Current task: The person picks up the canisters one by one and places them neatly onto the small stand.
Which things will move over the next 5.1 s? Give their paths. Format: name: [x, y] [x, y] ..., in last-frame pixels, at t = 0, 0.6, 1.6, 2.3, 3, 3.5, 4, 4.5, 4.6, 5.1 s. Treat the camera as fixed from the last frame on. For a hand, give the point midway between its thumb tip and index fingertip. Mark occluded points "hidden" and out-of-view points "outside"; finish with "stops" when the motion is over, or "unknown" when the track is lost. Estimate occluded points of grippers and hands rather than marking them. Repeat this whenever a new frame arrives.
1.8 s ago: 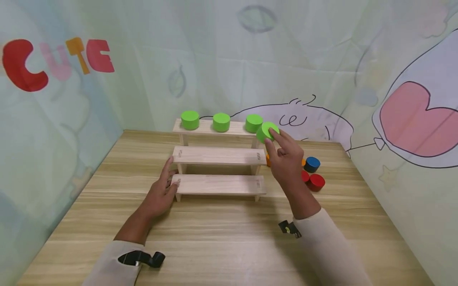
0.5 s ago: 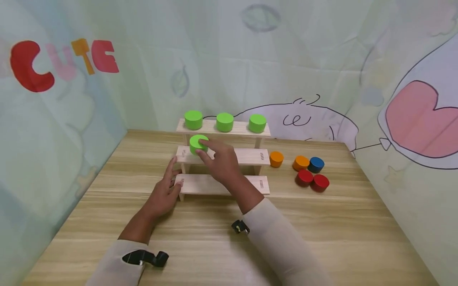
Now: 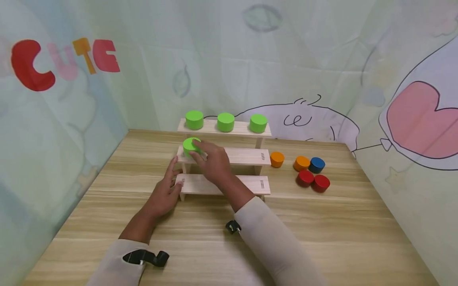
right hand: [184, 147] [182, 149] [194, 153] [218, 167] [258, 167] [279, 167] [291, 170] [292, 175] stops

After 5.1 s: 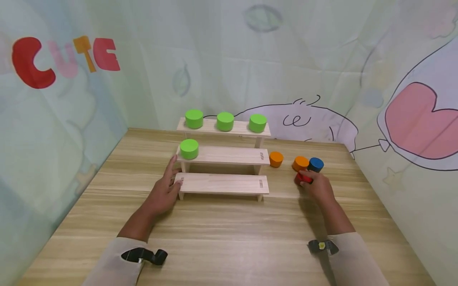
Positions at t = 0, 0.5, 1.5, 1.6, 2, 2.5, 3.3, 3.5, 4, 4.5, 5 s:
red round canister: [305, 178] [305, 175] [297, 161] [297, 160] [288, 155] [263, 144] [230, 145] [225, 146] [223, 149] stops
right hand: [291, 177] [290, 174] [286, 163] [286, 162] [278, 156] [253, 147] [219, 145] [214, 146] [211, 150] [210, 150] [214, 150]

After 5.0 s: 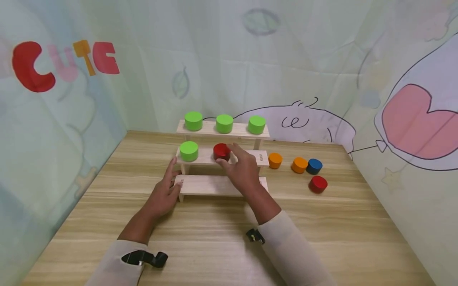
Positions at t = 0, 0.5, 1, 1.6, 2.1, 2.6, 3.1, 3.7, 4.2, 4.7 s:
red round canister: [318, 184] [318, 184] [318, 184] [318, 184] [318, 184] [318, 184] [319, 184] [318, 183] [320, 170] [324, 163]
right hand: [214, 151] [231, 155] [250, 155] [281, 160] [298, 167] [307, 175] [306, 180] [305, 180] [307, 168] [311, 162]

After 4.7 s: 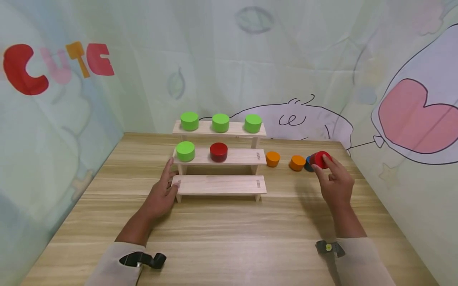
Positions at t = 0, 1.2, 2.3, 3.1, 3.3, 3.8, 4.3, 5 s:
red round canister: [321, 160] [300, 141] [256, 146] [254, 151] stops
right hand: [309, 160] [290, 142] [245, 146] [242, 150] [243, 149] [259, 149] [268, 151] [264, 154]

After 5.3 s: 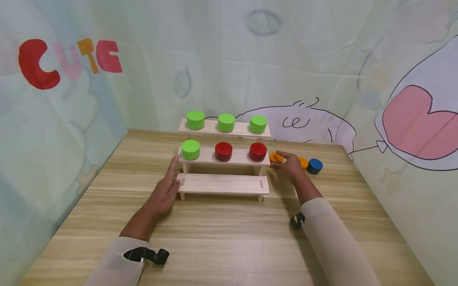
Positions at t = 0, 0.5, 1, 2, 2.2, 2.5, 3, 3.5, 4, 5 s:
orange round canister: [276, 159] [275, 159] [276, 160] [284, 147] [287, 142] [289, 136] [278, 134] [243, 145] [210, 158] [190, 177]
right hand: [265, 158] [265, 160] [266, 162] [276, 144] [279, 139] [278, 135] [268, 134] [235, 147] [204, 160] [185, 181]

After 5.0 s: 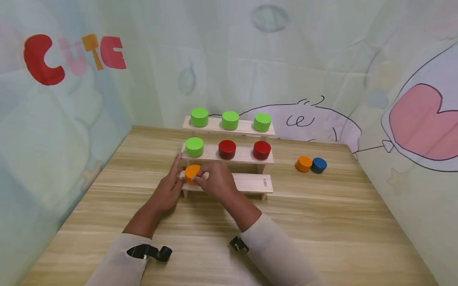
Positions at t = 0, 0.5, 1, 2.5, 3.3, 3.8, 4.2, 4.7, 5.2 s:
right hand: [188, 178] [187, 179] [192, 181] [255, 187] [286, 161] [291, 160] [291, 162] [291, 162] [289, 158]

